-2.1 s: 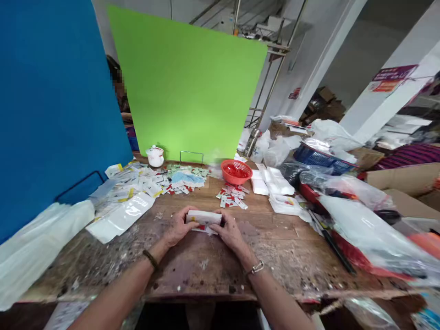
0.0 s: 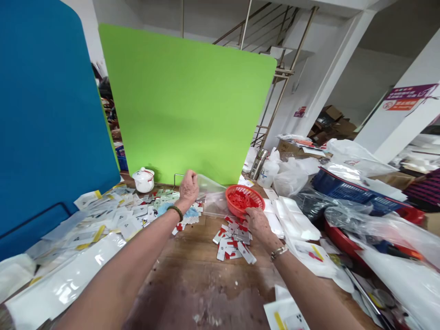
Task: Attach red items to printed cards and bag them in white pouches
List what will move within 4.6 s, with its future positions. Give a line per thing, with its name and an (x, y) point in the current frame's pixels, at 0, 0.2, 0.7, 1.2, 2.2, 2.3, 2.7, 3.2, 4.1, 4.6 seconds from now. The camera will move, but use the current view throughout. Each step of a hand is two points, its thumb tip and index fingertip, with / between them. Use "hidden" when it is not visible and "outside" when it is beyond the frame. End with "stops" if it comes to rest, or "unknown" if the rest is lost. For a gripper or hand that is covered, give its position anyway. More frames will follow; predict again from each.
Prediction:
clear plastic bag: (208, 188) (197, 177) outside outside outside outside outside outside outside outside
left hand: (195, 175)/(197, 177) (174, 163)/(175, 165) unknown
right hand: (248, 215)/(246, 218) (248, 217)/(242, 209) outside/(209, 329) outside outside outside outside outside outside outside

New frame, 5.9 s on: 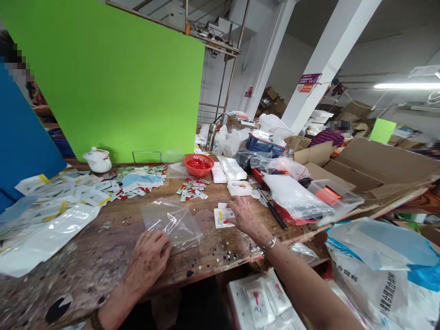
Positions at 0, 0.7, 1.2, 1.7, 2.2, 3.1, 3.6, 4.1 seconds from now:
stack of white pouched cards: hidden (232, 218) (226, 219) (209, 245) (203, 245) (191, 252) (197, 242) (202, 237)
clear plastic bag: (172, 224) (178, 222) (177, 223) (171, 220) (168, 221) (166, 221) (167, 227) (170, 233)
left hand: (168, 243)/(169, 248) (172, 241)/(179, 241) (173, 241)/(179, 241) (184, 234)/(187, 239) (181, 233)/(186, 235) (182, 220)/(183, 226) (189, 247)/(192, 252) (201, 245)/(205, 247)

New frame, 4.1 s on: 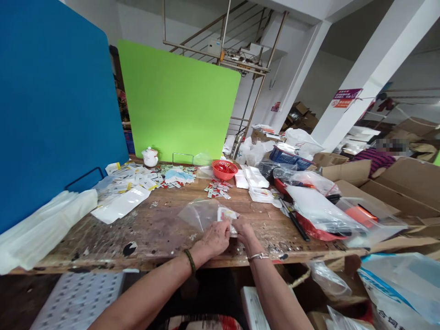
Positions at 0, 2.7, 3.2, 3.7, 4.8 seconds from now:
stack of white pouched cards: (228, 220) hidden (190, 202) (186, 202) (186, 204)
clear plastic bag: (201, 215) (197, 213) (202, 211) (200, 212) (204, 204)
left hand: (225, 230)/(228, 233) (215, 228)/(221, 227) (185, 213)/(185, 201) (185, 200)/(183, 194) (224, 220)/(226, 216)

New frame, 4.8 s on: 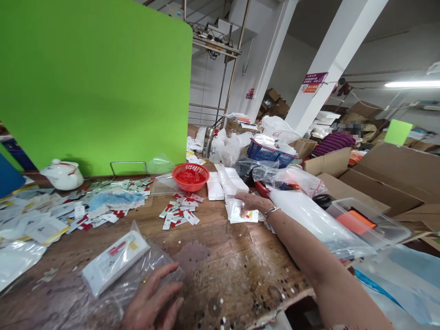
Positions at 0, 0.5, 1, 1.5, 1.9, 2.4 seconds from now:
clear plastic bag: (136, 275) (128, 283) (129, 289) (128, 302) (105, 299) (109, 305)
stack of white pouched cards: (242, 212) (243, 213) (242, 222) (236, 253) outside outside
left hand: (175, 298)/(179, 287) (171, 310)/(176, 302) (146, 320)/(151, 290) (115, 325)/(135, 306) (120, 301)/(127, 308) outside
right hand: (245, 217)/(232, 200) (245, 220)/(231, 206) (243, 229)/(235, 210) (224, 259)/(227, 250) outside/(146, 322) (122, 325)/(130, 318)

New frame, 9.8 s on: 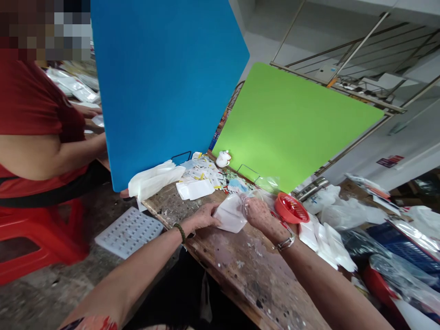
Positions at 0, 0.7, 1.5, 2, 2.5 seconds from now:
stack of white pouched cards: (229, 215) (228, 218) (230, 220) (234, 222) (241, 230)
clear plastic bag: (233, 211) (232, 214) (234, 216) (238, 217) (246, 222)
stack of white pouched cards: (232, 216) (231, 220) (233, 222) (236, 224) (244, 232)
left hand: (222, 227)/(228, 209) (220, 227)/(228, 207) (222, 229)/(230, 206) (223, 231)/(231, 209) (227, 236)/(236, 212)
right hand: (244, 206)/(242, 204) (244, 207)/(241, 210) (242, 211)/(240, 214) unknown

